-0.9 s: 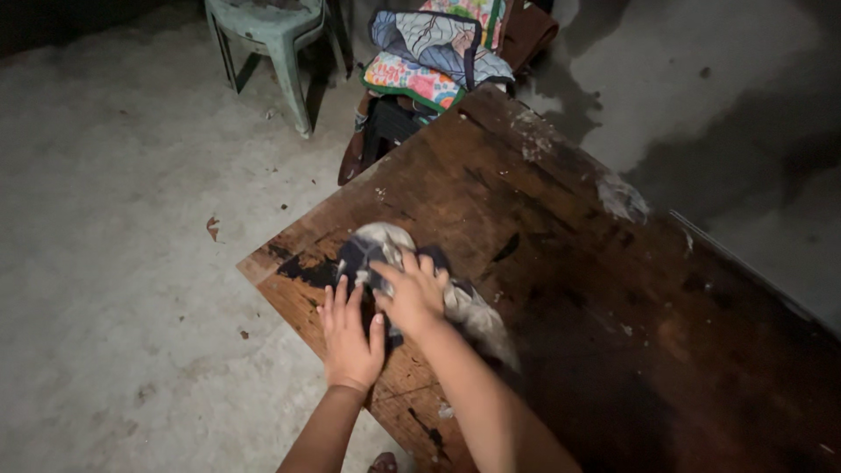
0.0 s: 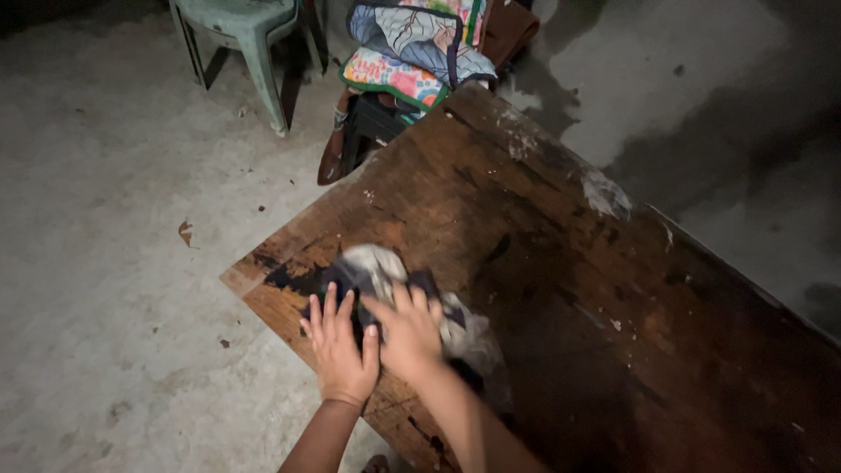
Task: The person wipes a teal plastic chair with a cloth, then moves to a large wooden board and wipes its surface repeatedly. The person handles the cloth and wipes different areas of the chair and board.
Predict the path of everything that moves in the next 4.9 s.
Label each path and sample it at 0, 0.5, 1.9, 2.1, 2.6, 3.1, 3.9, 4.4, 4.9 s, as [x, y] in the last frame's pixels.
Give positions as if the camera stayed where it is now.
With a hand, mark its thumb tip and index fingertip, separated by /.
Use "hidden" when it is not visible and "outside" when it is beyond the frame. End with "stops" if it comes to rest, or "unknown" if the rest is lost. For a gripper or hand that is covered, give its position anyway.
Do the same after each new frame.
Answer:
navy and white cloth: [401, 305] [381, 269] [591, 366] [586, 334] outside outside outside outside outside
left hand: [373, 326]/[350, 291] [375, 325]/[351, 289] [546, 360]/[529, 320] [562, 365]/[552, 322] outside/[681, 451] outside outside outside outside
right hand: [372, 328]/[364, 292] [353, 283]/[347, 249] [562, 394]/[577, 344] [564, 369]/[575, 325] outside outside outside outside outside

